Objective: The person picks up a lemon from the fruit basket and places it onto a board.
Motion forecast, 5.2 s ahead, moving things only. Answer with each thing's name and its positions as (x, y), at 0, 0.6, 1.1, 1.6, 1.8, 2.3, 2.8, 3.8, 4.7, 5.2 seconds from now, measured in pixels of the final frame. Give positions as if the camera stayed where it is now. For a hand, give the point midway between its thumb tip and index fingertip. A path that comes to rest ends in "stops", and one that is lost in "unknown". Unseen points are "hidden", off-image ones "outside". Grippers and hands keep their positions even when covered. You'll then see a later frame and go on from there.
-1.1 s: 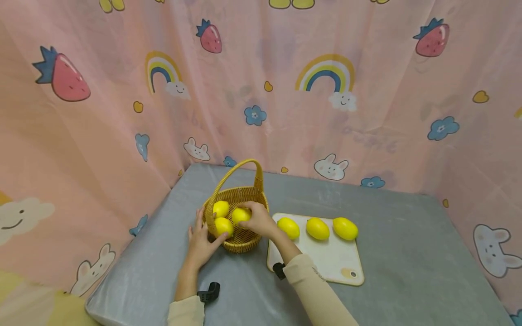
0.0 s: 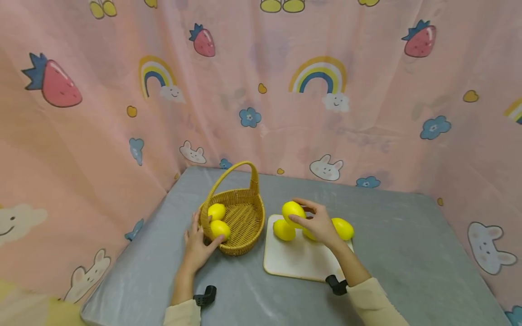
yellow lemon: (294, 214) (330, 232) (344, 248) (350, 254) stops
right hand: (298, 207) (333, 225) (346, 238) (350, 245) (350, 246) (350, 246) (348, 247) (334, 223) (261, 211) (241, 211)

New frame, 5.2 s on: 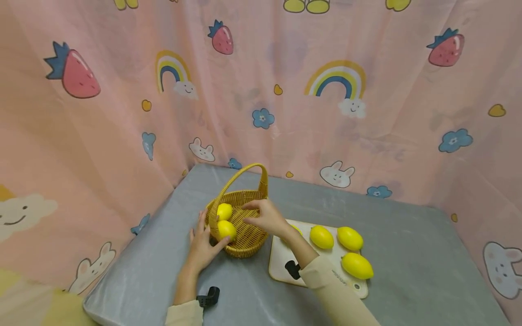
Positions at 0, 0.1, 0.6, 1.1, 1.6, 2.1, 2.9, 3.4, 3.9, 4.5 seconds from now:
yellow lemon: (226, 231) (226, 231) (226, 229) (224, 231) (227, 230) (229, 231) (232, 235) (232, 237) (232, 236) (247, 228)
right hand: (249, 213) (246, 214) (233, 221) (228, 226) (233, 229) (235, 230) (234, 237) (235, 238) (236, 236) (250, 224)

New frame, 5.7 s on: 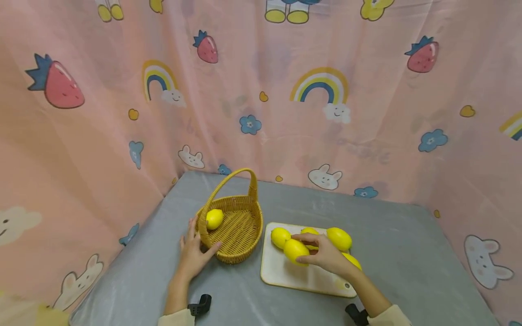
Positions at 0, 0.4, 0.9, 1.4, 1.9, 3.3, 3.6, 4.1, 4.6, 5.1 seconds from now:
yellow lemon: (296, 252) (309, 265) (314, 270) (314, 271) (313, 271) (308, 265) stops
right hand: (300, 245) (312, 258) (315, 262) (315, 264) (312, 262) (250, 225) (239, 222) (230, 220) (226, 222) (222, 224)

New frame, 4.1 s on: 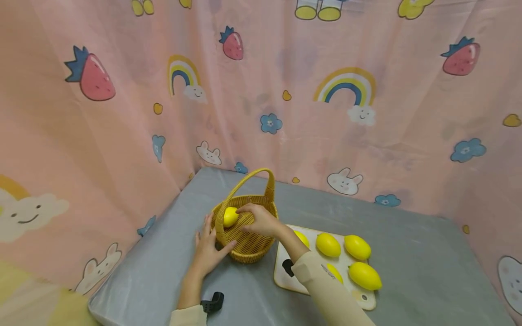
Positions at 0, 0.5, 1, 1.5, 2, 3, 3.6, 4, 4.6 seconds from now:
yellow lemon: (230, 216) (230, 216) (230, 217) (229, 222) (229, 229) (242, 226) (272, 218) (289, 237) (297, 258)
right hand: (246, 219) (241, 221) (238, 222) (237, 224) (236, 226) (247, 224) (276, 214) (293, 231) (300, 256)

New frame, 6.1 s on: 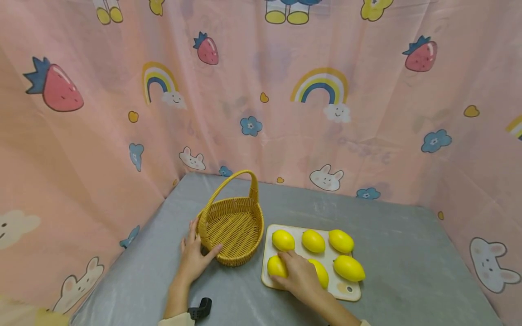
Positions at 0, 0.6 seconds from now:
right hand: (282, 265) (311, 241)

